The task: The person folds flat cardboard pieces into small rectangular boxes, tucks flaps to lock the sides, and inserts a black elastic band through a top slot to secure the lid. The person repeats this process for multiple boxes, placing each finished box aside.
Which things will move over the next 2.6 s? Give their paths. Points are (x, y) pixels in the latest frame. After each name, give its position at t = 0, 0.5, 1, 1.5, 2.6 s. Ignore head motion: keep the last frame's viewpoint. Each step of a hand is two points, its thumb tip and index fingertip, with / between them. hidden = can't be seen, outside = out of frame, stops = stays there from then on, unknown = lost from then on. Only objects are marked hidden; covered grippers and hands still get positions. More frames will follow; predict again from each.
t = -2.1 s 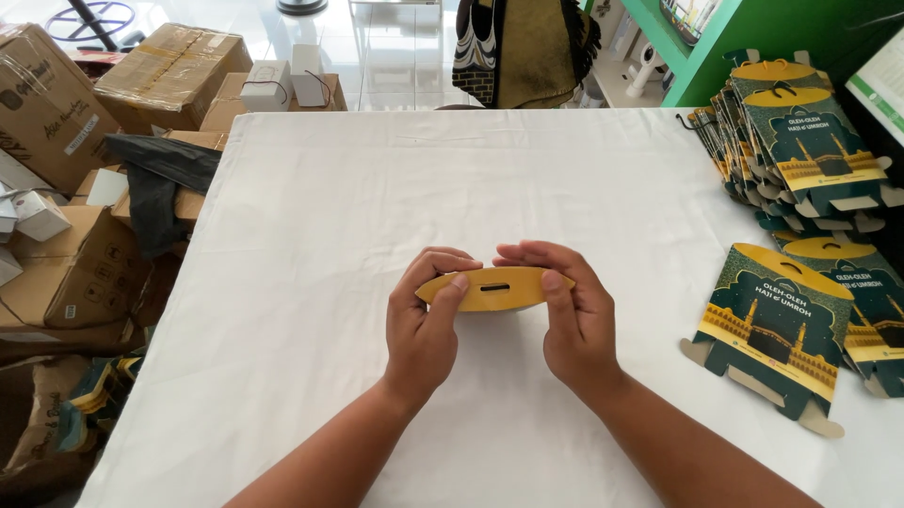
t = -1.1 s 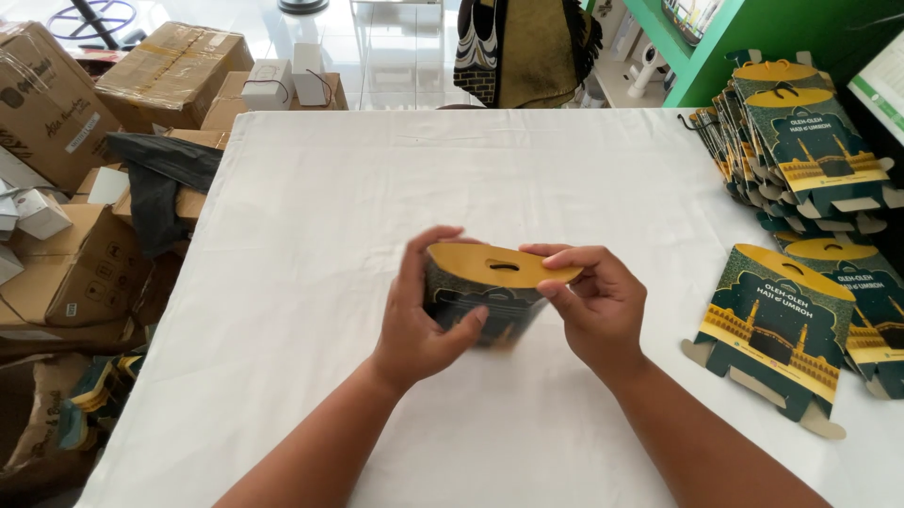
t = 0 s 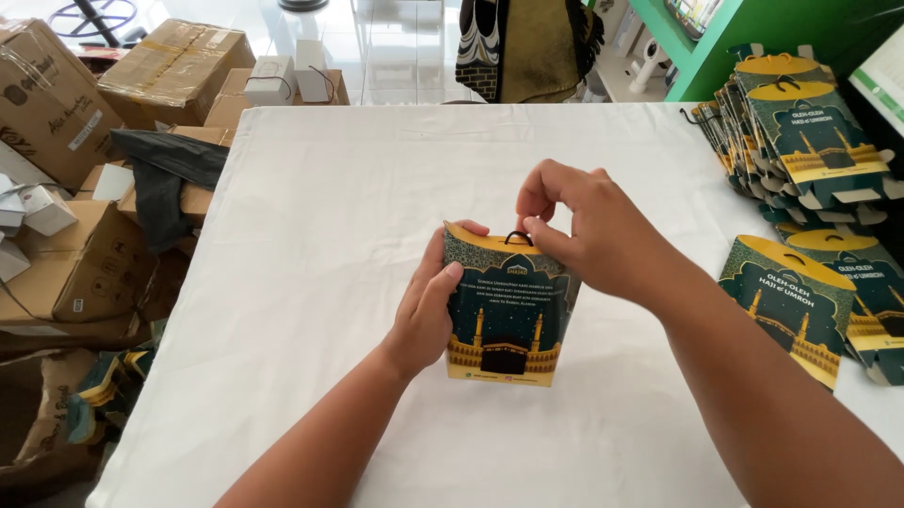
green and gold cardboard gift box: (508, 308) (514, 305) (514, 306) (523, 312) (523, 245)
left hand: (456, 268)/(488, 237) (462, 262)/(492, 231) (464, 258)/(489, 229) (479, 256)/(502, 239) (486, 259)/(486, 217)
right hand: (523, 226)/(527, 221) (521, 237)/(516, 244) (524, 205)/(502, 174) (583, 115)/(575, 85) (499, 326)/(554, 244)

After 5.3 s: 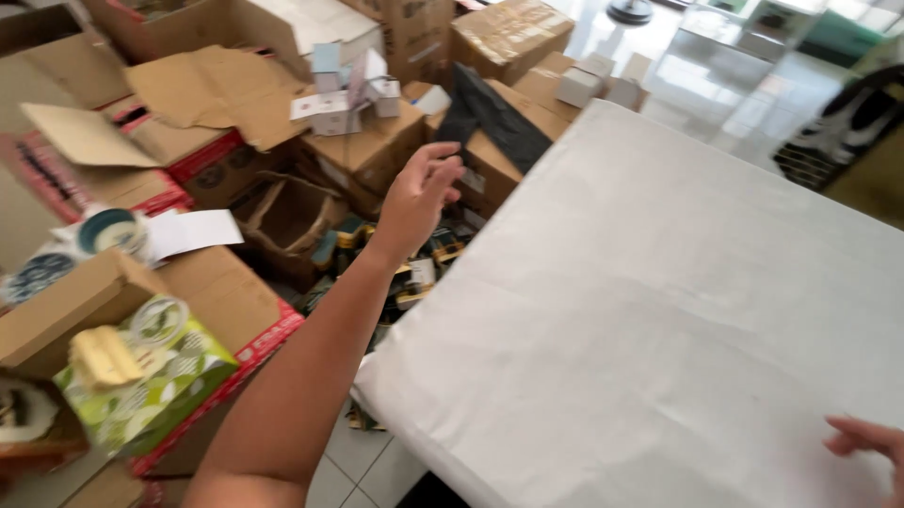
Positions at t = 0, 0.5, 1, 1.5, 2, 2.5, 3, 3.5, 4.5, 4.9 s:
left hand: (453, 159)/(459, 147) (779, 375)/(772, 341) (777, 376)/(768, 341) (784, 374)/(771, 337) (778, 304)/(775, 314) (779, 303)/(776, 309) (825, 332)/(877, 315) (820, 358)/(811, 356) (869, 405)/(827, 287) outside/(870, 307)
right hand: (850, 500)/(842, 418) outside outside outside (868, 361)/(842, 339) outside (863, 389)/(891, 351) outside outside (879, 424)/(899, 389)

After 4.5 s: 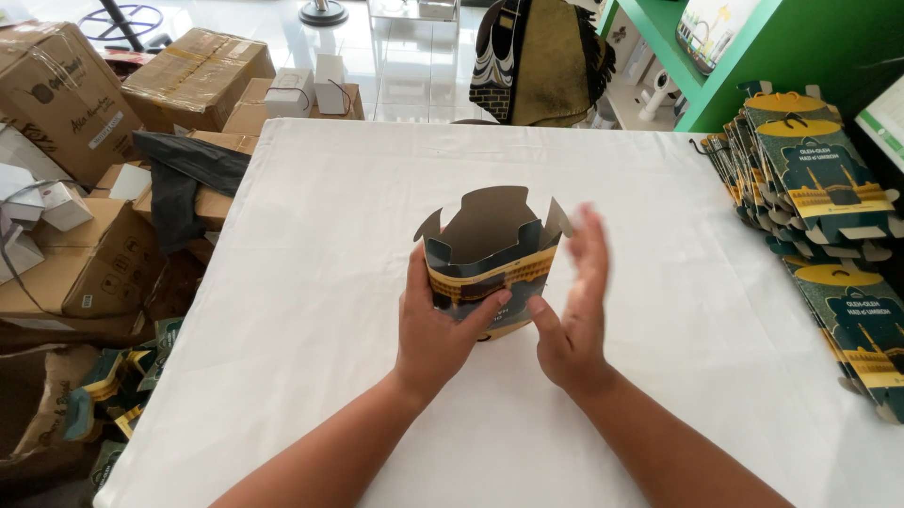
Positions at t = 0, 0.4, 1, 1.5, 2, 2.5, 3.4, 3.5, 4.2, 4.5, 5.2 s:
green and gold cardboard gift box: (489, 271) (510, 281) (516, 293) (513, 294) (509, 291) (498, 289) (514, 289) (514, 290) (514, 290) (515, 291) (503, 280)
left hand: (508, 298)/(443, 226) (532, 317)/(454, 234) (496, 314)/(495, 298) (469, 292)/(481, 291) (456, 283)/(466, 283) (528, 345)/(533, 306) (525, 334)/(512, 291) (522, 333)/(510, 292) (498, 326)/(504, 316) (498, 323)/(503, 322) (443, 277)/(429, 210)
right hand: (538, 295)/(594, 218) (510, 312)/(503, 282) (519, 308)/(511, 284) (542, 305)/(535, 288) (550, 300)/(551, 280) (532, 344)/(563, 299) (529, 322)/(531, 307) (533, 324)/(529, 304) (528, 325)/(521, 312) (524, 325)/(519, 319) (545, 296)/(562, 281)

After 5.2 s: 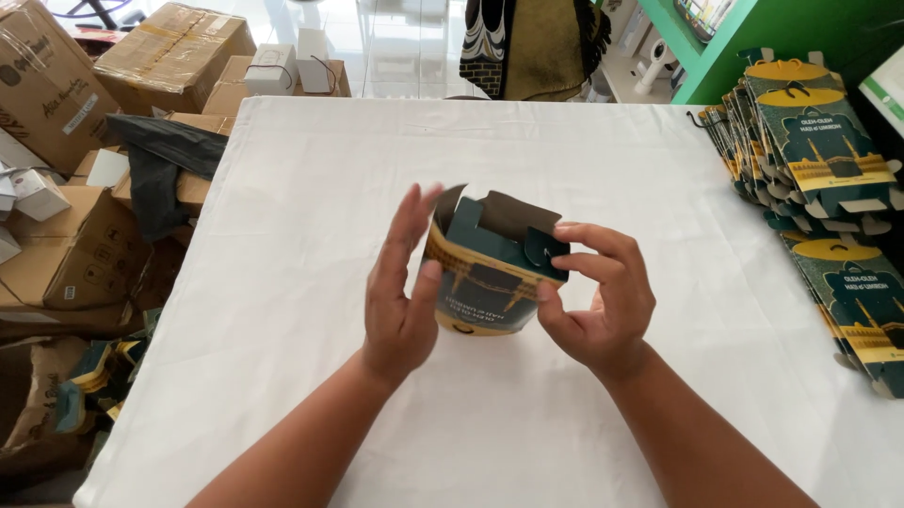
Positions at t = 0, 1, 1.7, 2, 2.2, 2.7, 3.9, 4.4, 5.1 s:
green and gold cardboard gift box: (492, 264) (511, 278) (499, 277) (496, 276) (496, 274) (495, 271) (522, 265) (524, 260) (521, 257)
left hand: (430, 262)/(415, 190) (517, 353)/(534, 307) (504, 333)/(509, 304) (503, 330)/(510, 311) (506, 328)/(508, 311) (526, 340)/(496, 294) (494, 294)/(483, 274) (500, 294)/(498, 271) (498, 291)/(495, 269)
right hand: (538, 280)/(556, 264) (536, 331)/(530, 302) (525, 321)/(525, 291) (530, 312)/(520, 298) (529, 311)/(516, 301) (526, 305)/(522, 298) (515, 279)/(524, 271) (530, 267)/(534, 278) (525, 276)/(535, 285)

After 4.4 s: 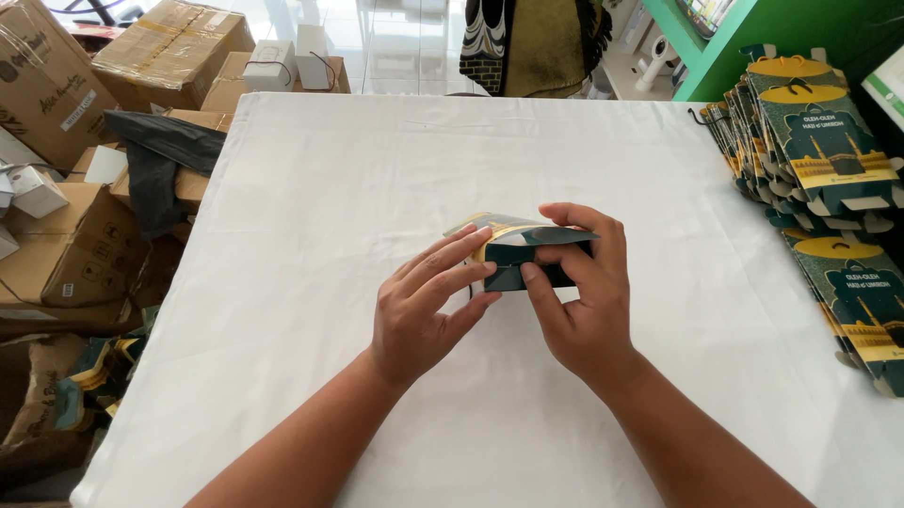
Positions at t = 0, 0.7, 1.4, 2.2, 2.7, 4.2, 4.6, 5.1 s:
green and gold cardboard gift box: (523, 257) (520, 253) (502, 257) (484, 261) (486, 260) (471, 255) (489, 243) (489, 239)
left hand: (499, 291)/(497, 267) (496, 288)/(494, 265) (476, 278)/(492, 245) (496, 287)/(494, 274) (507, 290)/(503, 281) (490, 274)/(480, 274) (473, 273)/(457, 224) (461, 256)/(446, 222)
right hand: (529, 264)/(533, 275) (523, 273)/(534, 282) (581, 288)/(554, 234) (510, 286)/(509, 252) (510, 273)/(523, 264) (505, 290)/(509, 275) (530, 267)/(542, 249) (534, 262)/(548, 229)

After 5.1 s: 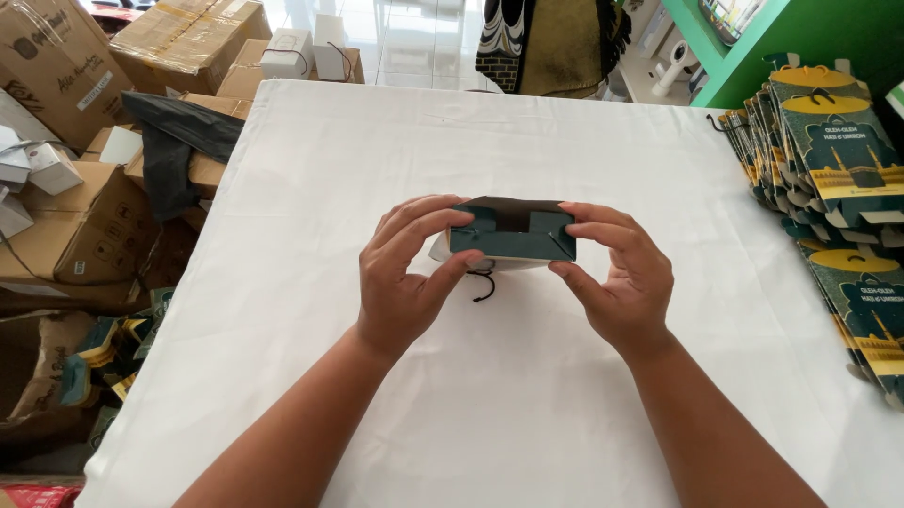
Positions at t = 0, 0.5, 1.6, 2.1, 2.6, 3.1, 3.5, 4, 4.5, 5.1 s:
green and gold cardboard gift box: (508, 234) (510, 235) (546, 303) (543, 283) (547, 281) (544, 279) (547, 285) (526, 231) (530, 238) (524, 242)
left hand: (481, 249)/(468, 216) (475, 249)/(448, 197) (526, 368)/(544, 310) (539, 341)/(531, 287) (540, 334)/(529, 283) (540, 334)/(529, 281) (541, 338)/(541, 292) (528, 292)/(468, 206) (491, 264)/(472, 196) (483, 264)/(478, 206)
right hand: (552, 260)/(568, 228) (534, 279)/(586, 212) (589, 268)/(574, 253) (570, 287)/(553, 237) (563, 258)/(586, 241) (549, 274)/(564, 249) (559, 262)/(564, 255) (543, 272)/(595, 204) (567, 268)/(614, 196) (557, 270)/(593, 216)

